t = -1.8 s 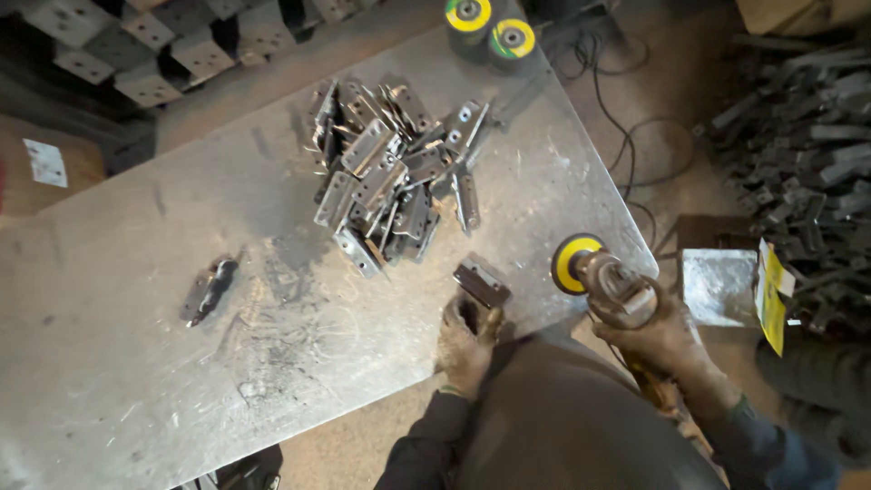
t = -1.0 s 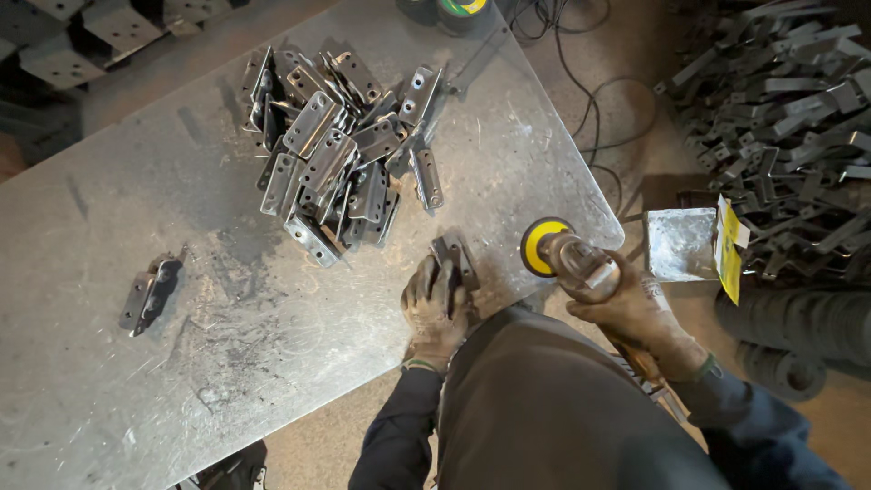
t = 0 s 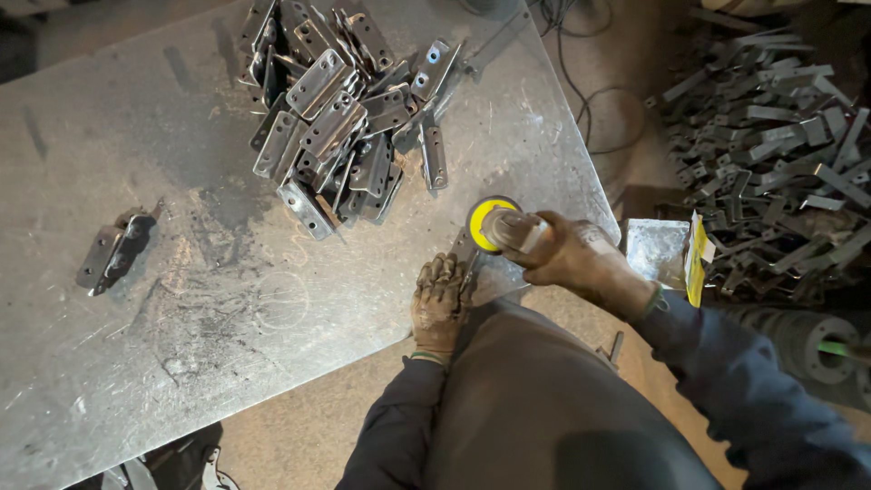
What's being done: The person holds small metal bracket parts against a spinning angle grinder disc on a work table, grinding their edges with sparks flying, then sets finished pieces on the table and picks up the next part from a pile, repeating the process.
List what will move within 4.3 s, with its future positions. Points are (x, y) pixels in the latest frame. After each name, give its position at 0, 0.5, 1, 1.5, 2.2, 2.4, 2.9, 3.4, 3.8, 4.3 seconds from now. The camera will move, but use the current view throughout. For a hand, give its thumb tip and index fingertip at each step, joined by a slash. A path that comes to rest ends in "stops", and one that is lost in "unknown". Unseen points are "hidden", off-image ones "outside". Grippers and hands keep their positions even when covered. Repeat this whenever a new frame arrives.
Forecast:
angle grinder with yellow disc: (525, 238) (504, 239) (515, 231) (503, 238) (504, 234) (500, 240) (503, 234) (501, 237) (501, 237) (500, 230)
right hand: (527, 281)/(535, 217) (516, 279)/(515, 218) (519, 273)/(520, 213) (515, 278)/(513, 221) (513, 276)/(510, 219) (514, 279)/(509, 219) (514, 277)/(510, 220) (514, 278)/(511, 214) (515, 277)/(513, 212) (510, 269)/(512, 209)

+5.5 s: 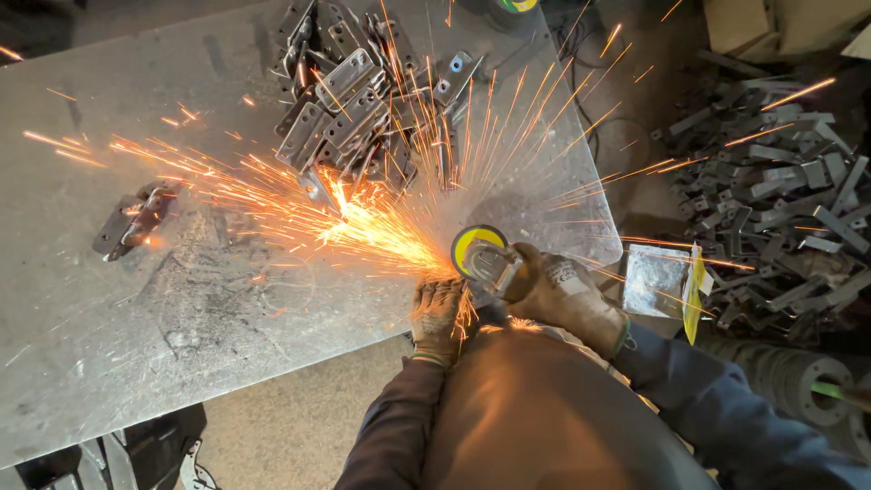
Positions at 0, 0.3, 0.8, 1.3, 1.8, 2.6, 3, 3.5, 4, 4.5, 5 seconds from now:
angle grinder with yellow disc: (501, 269) (507, 263) (502, 266) (498, 272) (499, 267) (494, 261) (493, 252) (519, 217) (590, 269) (560, 283) (558, 262)
small metal bracket with holes: (460, 289) (460, 277) (462, 284) (460, 289) (460, 284) (457, 279) (457, 272) (456, 242) (478, 268) (483, 268) (486, 267)
left hand: (466, 300)/(461, 274) (469, 285)/(460, 263) (468, 294)/(462, 270) (473, 297)/(461, 272) (463, 294)/(460, 268) (463, 278)/(461, 260) (461, 274)/(459, 253) (460, 262)/(454, 237) (470, 289)/(457, 257) (468, 278)/(465, 261) (474, 273)/(466, 264)
right hand: (510, 312)/(518, 244) (516, 306)/(523, 239) (512, 310)/(518, 244) (506, 307)/(517, 245) (507, 309)/(515, 244) (501, 297)/(512, 237) (504, 289)/(508, 232) (515, 262)/(525, 201) (578, 309)/(610, 256) (554, 317)/(568, 261) (549, 298)/(569, 246)

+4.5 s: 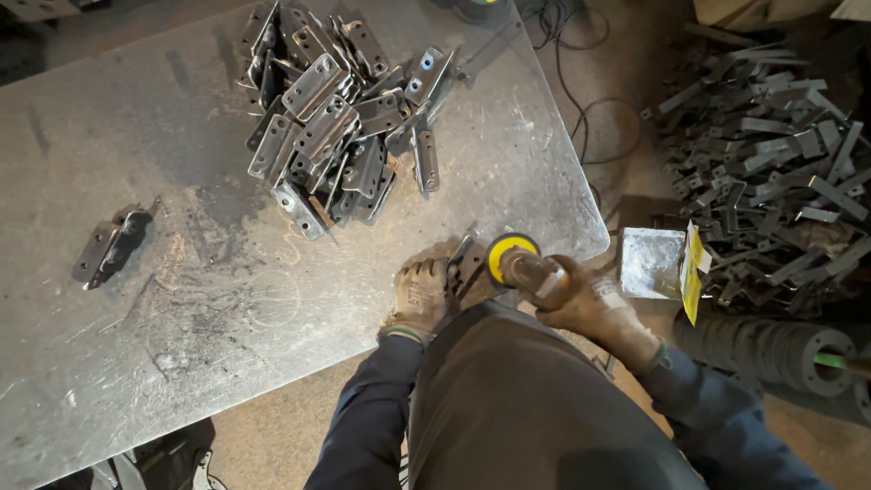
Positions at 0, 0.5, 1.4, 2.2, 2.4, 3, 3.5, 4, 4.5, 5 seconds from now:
angle grinder with yellow disc: (542, 279) (538, 258) (531, 262) (573, 265) (572, 275) (574, 286) (543, 306) (528, 304) (534, 311) (526, 300)
left hand: (449, 280)/(445, 262) (454, 274)/(446, 265) (456, 272)/(450, 261) (470, 290)/(436, 246) (450, 310)/(436, 238) (460, 264)/(433, 252) (453, 249)/(451, 231) (460, 255)/(449, 247) (459, 254)/(452, 246) (462, 255)/(454, 240)
right hand: (537, 316)/(549, 256) (530, 296)/(549, 240) (530, 302)/(543, 244) (562, 303)/(591, 254) (560, 313)/(588, 264) (562, 321)/(590, 276) (539, 343)/(533, 299) (526, 342)/(521, 295) (533, 348)/(527, 307) (532, 339)/(524, 292)

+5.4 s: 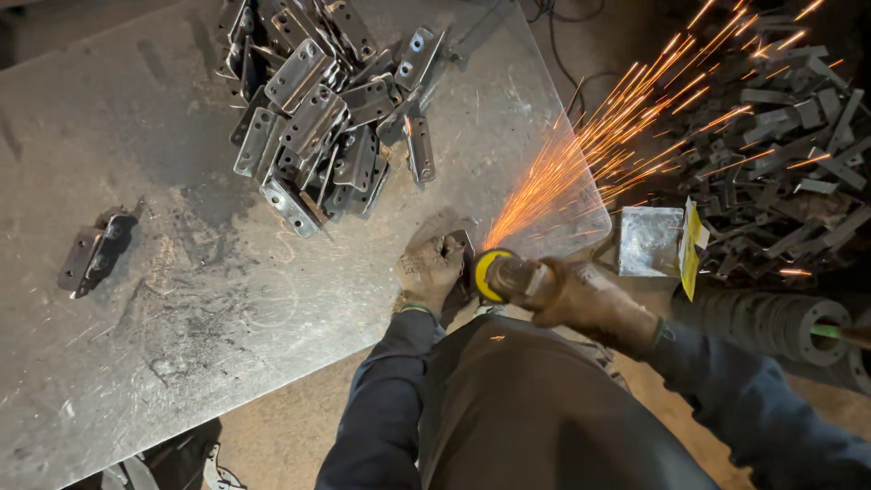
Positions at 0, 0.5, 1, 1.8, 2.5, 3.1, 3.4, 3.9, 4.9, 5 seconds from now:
angle grinder with yellow disc: (528, 282) (532, 277) (531, 285) (536, 290) (548, 269) (534, 241) (518, 237) (512, 234) stops
left hand: (456, 239)/(456, 221) (459, 235)/(457, 219) (462, 239)/(456, 223) (458, 237)/(447, 239) (457, 274)/(442, 249) (452, 264)/(445, 253) (451, 263)/(444, 256) (453, 262)/(444, 256) (457, 262)/(452, 243) (456, 262)/(450, 243)
right hand: (538, 322)/(536, 267) (543, 316)/(541, 268) (541, 326)/(538, 268) (551, 325)/(537, 274) (542, 305)/(525, 257) (535, 278)/(543, 220) (528, 277)/(530, 211) (522, 273)/(520, 210) stops

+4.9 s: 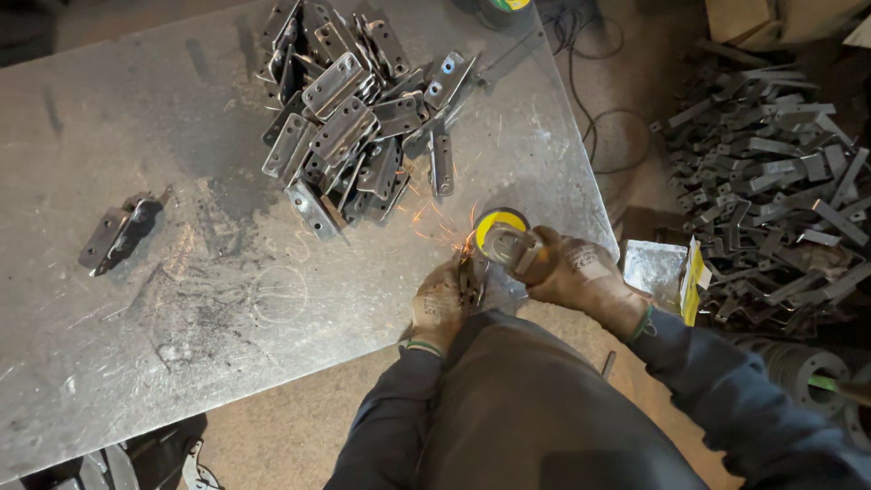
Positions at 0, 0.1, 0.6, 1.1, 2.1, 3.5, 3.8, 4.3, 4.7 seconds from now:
angle grinder with yellow disc: (523, 253) (520, 257) (559, 245) (577, 276) (520, 268) (509, 266) (503, 249) (502, 261) (518, 288)
left hand: (465, 280)/(462, 261) (464, 280)/(460, 260) (481, 297)/(458, 261) (458, 316)/(462, 240) (497, 317)/(460, 253) (492, 317)/(457, 255) stops
right hand: (532, 295)/(535, 235) (533, 294)/(533, 236) (554, 287)/(573, 231) (568, 315)/(589, 265) (521, 298)/(538, 250) (516, 303)/(527, 254) (510, 287)/(523, 243) (506, 298)/(519, 247) (523, 318)/(532, 263)

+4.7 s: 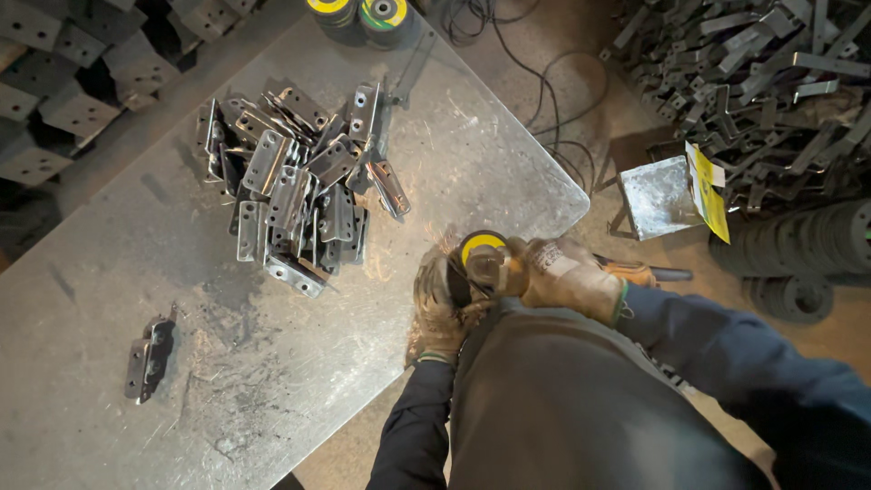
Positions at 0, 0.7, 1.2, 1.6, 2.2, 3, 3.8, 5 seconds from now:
angle grinder with yellow disc: (501, 271) (511, 266) (511, 275) (538, 279) (519, 277) (531, 269) (522, 264) (581, 214)
small metal bracket with holes: (463, 282) (466, 278) (466, 277) (472, 271) (468, 273) (473, 274) (470, 274) (449, 246)
left hand: (491, 303)/(437, 260) (493, 303)/(445, 257) (490, 299)/(444, 256) (495, 296)/(445, 254) (495, 296)/(445, 256) (492, 298)/(444, 257) (496, 297)/(446, 254) (436, 266)/(422, 252)
right hand: (515, 297)/(506, 243) (529, 299)/(521, 249) (529, 306)/(520, 253) (562, 310)/(549, 248) (541, 310)/(533, 253) (552, 304)/(539, 245) (539, 298)/(530, 248) (580, 252)/(589, 200)

